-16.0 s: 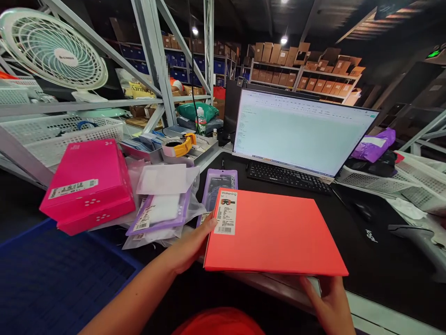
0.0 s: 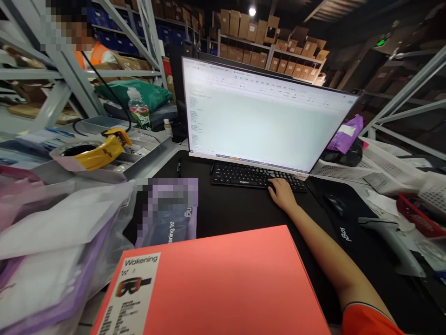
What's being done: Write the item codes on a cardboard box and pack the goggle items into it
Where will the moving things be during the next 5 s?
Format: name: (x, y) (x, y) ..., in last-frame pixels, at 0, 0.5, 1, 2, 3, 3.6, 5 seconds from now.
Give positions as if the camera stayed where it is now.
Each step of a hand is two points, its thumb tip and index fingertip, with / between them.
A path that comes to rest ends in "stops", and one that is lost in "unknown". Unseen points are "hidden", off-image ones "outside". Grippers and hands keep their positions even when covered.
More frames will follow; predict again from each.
right hand: (269, 187)/(268, 181) (264, 187)/(262, 181) (244, 181)/(245, 173) (249, 179)/(248, 175) (275, 178)/(266, 176) (276, 183)/(264, 174) (251, 182)/(249, 178)

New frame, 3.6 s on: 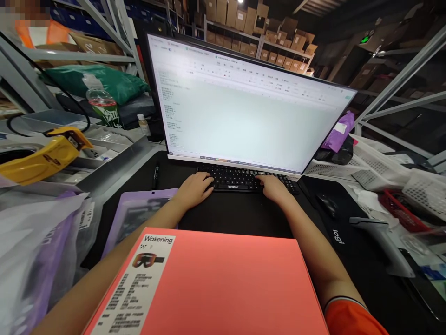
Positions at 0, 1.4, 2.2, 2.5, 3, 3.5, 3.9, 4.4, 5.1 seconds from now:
right hand: (267, 186)/(255, 176) (241, 186)/(238, 181) (240, 186)/(238, 181) (240, 186)/(238, 181) (241, 186)/(238, 181) (240, 186)/(238, 181) (240, 187)/(237, 181) (232, 187)/(234, 174) (234, 185)/(235, 176)

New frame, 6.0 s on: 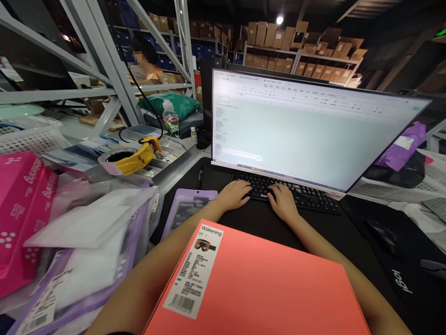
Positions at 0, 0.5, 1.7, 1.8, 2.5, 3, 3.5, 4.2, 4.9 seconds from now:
right hand: (269, 193)/(268, 187) (269, 194)/(267, 190) (251, 192)/(253, 182) (251, 191)/(253, 182) (265, 194)/(266, 182) (293, 192)/(281, 184) (292, 195)/(280, 185) (273, 193)/(269, 185) (271, 193)/(269, 188)

